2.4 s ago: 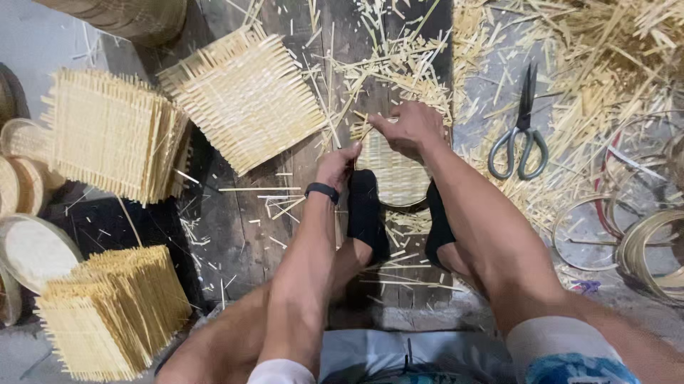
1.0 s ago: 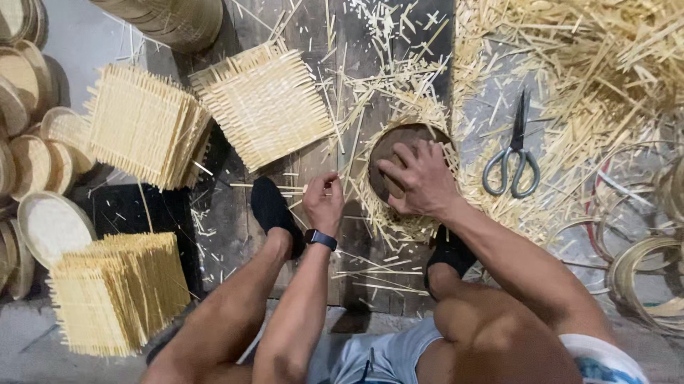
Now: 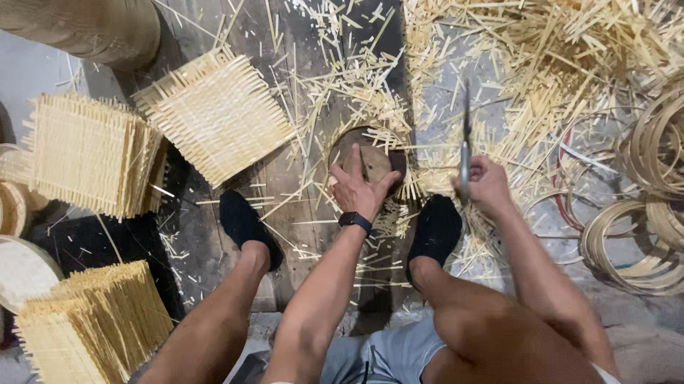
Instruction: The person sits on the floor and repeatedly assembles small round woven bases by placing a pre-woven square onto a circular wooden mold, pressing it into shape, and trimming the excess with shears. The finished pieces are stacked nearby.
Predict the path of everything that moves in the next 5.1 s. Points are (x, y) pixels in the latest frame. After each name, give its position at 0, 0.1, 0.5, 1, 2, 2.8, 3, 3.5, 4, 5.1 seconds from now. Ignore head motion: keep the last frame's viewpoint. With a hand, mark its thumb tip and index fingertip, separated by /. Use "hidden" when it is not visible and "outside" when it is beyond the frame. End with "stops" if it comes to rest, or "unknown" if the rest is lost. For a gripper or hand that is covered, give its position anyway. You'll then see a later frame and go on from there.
large metal shears: (465, 155) (446, 168) (445, 179) (440, 157) (427, 154) (426, 152) (420, 150) (422, 153) stops
left hand: (398, 175)/(354, 142) (398, 176)/(353, 144) (395, 184)/(360, 144) (386, 199)/(378, 149) (383, 202)/(378, 150) (383, 195)/(351, 154) (381, 199)/(360, 152) (374, 201)/(368, 154) (388, 199)/(364, 158) (384, 200)/(360, 154)
right hand: (452, 181)/(461, 169) (431, 186)/(437, 185) (432, 191)/(454, 194) (441, 173)/(467, 161) (442, 162)/(462, 157) (439, 163)/(458, 151) (439, 158)/(453, 151) (441, 161)/(456, 156) (442, 159)/(458, 155) (433, 169)/(459, 156)

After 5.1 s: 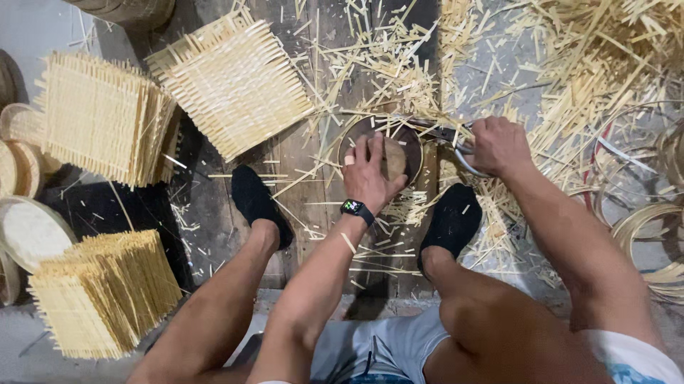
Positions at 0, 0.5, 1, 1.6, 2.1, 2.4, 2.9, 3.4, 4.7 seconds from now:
large metal shears: (449, 135) (509, 104) (534, 104) stops
round dark wooden mold: (382, 155) (391, 155) (398, 171) (401, 169) (402, 168) (399, 156) (403, 151) (417, 153) (388, 145)
round woven bamboo base with rim: (382, 157) (391, 156) (398, 169) (401, 168) (402, 167) (399, 156) (400, 149) (407, 145) hidden
left hand: (403, 181)/(380, 130) (399, 190)/(396, 138) (386, 133)/(384, 131) (364, 152)/(360, 159) (364, 160)/(361, 161) (381, 187)/(383, 195) (374, 180)/(368, 181) (401, 151)/(403, 145) (321, 140)/(308, 124)
right hand: (457, 152)/(486, 139) (494, 128)/(516, 127) (432, 153)/(438, 145) (434, 166)/(442, 161) (438, 160)/(441, 162) (431, 176)/(428, 178) (430, 165)/(442, 150) (409, 181)/(433, 154) (416, 159)/(413, 159)

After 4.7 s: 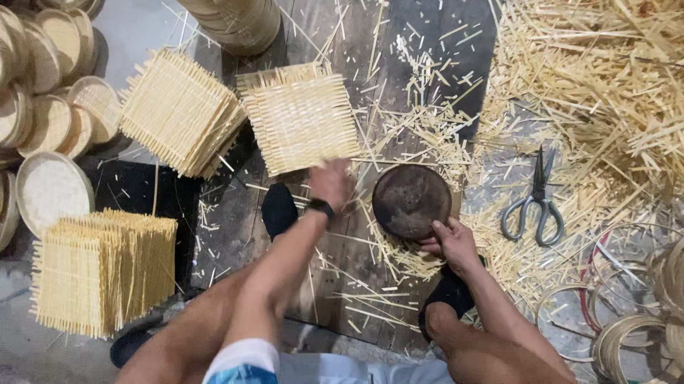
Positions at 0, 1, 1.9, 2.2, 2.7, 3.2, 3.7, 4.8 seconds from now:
woven bamboo mat: (302, 124) (418, 201) stops
thin bamboo hoop: hidden hidden hidden hidden (503, 225) (485, 331) (453, 259) (415, 209)
left hand: (350, 182)/(343, 165) (398, 240)/(390, 222) (352, 189)/(343, 181) (354, 183)/(347, 175) (470, 220)/(473, 194) (450, 200)/(468, 246) (419, 192)/(427, 209) (360, 149)/(362, 171)
right hand: (435, 221)/(430, 220) (448, 217)/(453, 212) (607, 278)/(624, 276) (619, 279)/(619, 280) (542, 279)/(540, 269) (467, 269)/(482, 262) (493, 216)/(503, 195) (490, 212)/(472, 229)

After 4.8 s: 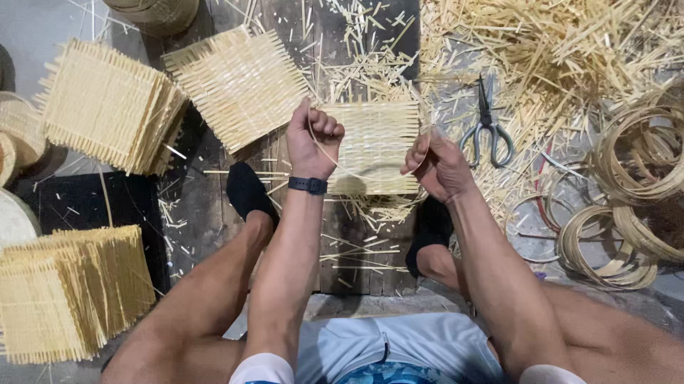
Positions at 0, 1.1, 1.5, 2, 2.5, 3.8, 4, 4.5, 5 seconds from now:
woven bamboo mat: (370, 147) (370, 147) (370, 147) (370, 147) (376, 133) (374, 148) (375, 149) (364, 155) (379, 129)
thin bamboo hoop: (369, 144) (366, 146) (367, 145) (367, 149) (374, 144) (373, 150) (374, 151) (364, 157) (378, 129)
left hand: (303, 98)/(310, 120) (329, 150)/(322, 145) (329, 148)/(324, 144) (330, 151)/(323, 145) (366, 106)/(363, 100) (366, 114)/(362, 118) (366, 114)/(356, 108) (331, 143)/(332, 146) (355, 123)/(346, 106)
right hand: (435, 126)/(423, 148) (402, 139)/(406, 137) (404, 140)/(410, 137) (403, 146)/(409, 140) (352, 183)/(356, 154) (385, 105)/(384, 117) (382, 88)/(371, 101) (338, 114)/(353, 120) (505, 109)/(514, 109)

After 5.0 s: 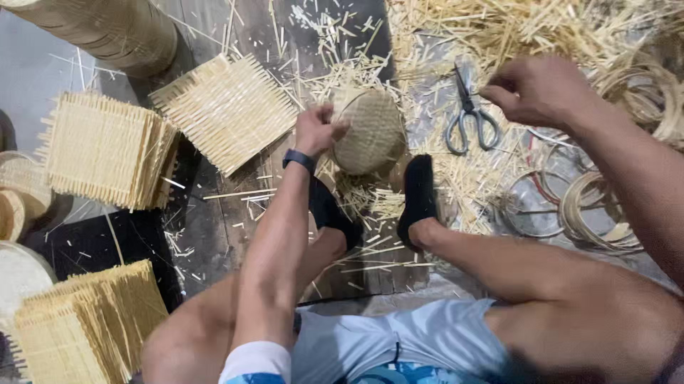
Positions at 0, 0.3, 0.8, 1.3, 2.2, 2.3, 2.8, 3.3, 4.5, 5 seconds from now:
large metal shears: (468, 111) (468, 111) (468, 111) (468, 111) (466, 159) (445, 150) (431, 139) (422, 138) stops
round dark wooden mold: hidden (374, 145) (370, 160) (375, 151) (378, 150) (380, 147) (379, 149) (382, 148) (379, 152) (377, 153)
woven bamboo mat: (368, 130) (374, 150) (370, 164) (375, 155) stops
thin bamboo hoop: (368, 130) (374, 148) (370, 162) (375, 153) stops
left hand: (344, 127)/(334, 111) (362, 178)/(366, 174) (309, 172)/(311, 166) (334, 164)/(326, 151) (386, 176)/(371, 128) (388, 173)/(364, 129) (395, 167)/(363, 129) (383, 176)/(375, 126) (393, 179)/(375, 130) (388, 183)/(379, 131)
right hand: (485, 97)/(496, 95) (420, 147)/(425, 135) (352, 179)/(343, 147) (359, 158)/(356, 146) (457, 168)/(477, 173) (443, 164)/(459, 149) (433, 151)/(451, 136) (434, 154)/(454, 141) (435, 148)/(450, 137) (433, 151)/(449, 147)

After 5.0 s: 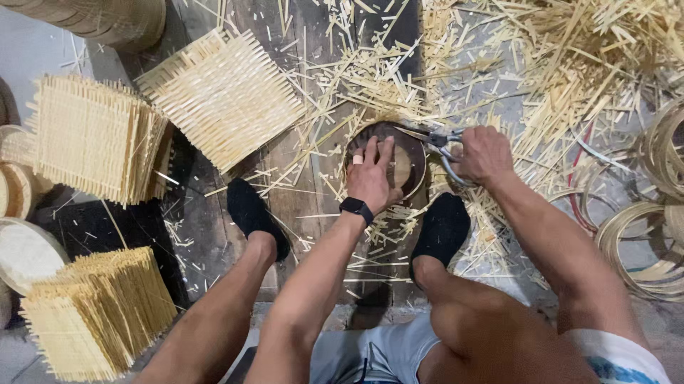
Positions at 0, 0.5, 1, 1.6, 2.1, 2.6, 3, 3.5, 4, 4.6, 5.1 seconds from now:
large metal shears: (437, 141) (440, 136) (442, 144) (436, 142) (438, 148) (445, 142) (450, 140) (490, 113) (529, 125) stops
round dark wooden mold: (386, 160) (385, 161) (382, 163) (385, 166) (384, 169) (382, 166) (381, 169) (384, 173) (388, 182) (391, 173) (393, 172)
woven bamboo mat: (386, 161) (385, 162) (382, 164) (385, 167) (384, 169) (382, 166) (381, 169) (384, 173) (389, 182) (392, 174) (394, 173)
thin bamboo hoop: (386, 160) (385, 161) (382, 163) (385, 166) (384, 169) (382, 166) (381, 169) (384, 173) (389, 182) (392, 174) (394, 173)
left hand: (397, 194)/(390, 136) (387, 200)/(391, 141) (381, 198)/(393, 147) (399, 194)/(385, 139) (381, 199)/(396, 149) (389, 193)/(394, 141) (382, 196)/(397, 147) (396, 188)/(391, 141) (387, 138)/(380, 136) (364, 153)/(356, 148) (375, 156)/(369, 158)
right hand: (453, 154)/(473, 150) (464, 145)/(478, 146) (459, 145)/(475, 135) (442, 158)/(468, 132) (453, 151)/(469, 148) (459, 154)/(471, 150) (463, 155)/(479, 142) (491, 143)/(513, 128) (418, 164)/(426, 161) (433, 175)/(436, 172) (435, 170)/(438, 172)

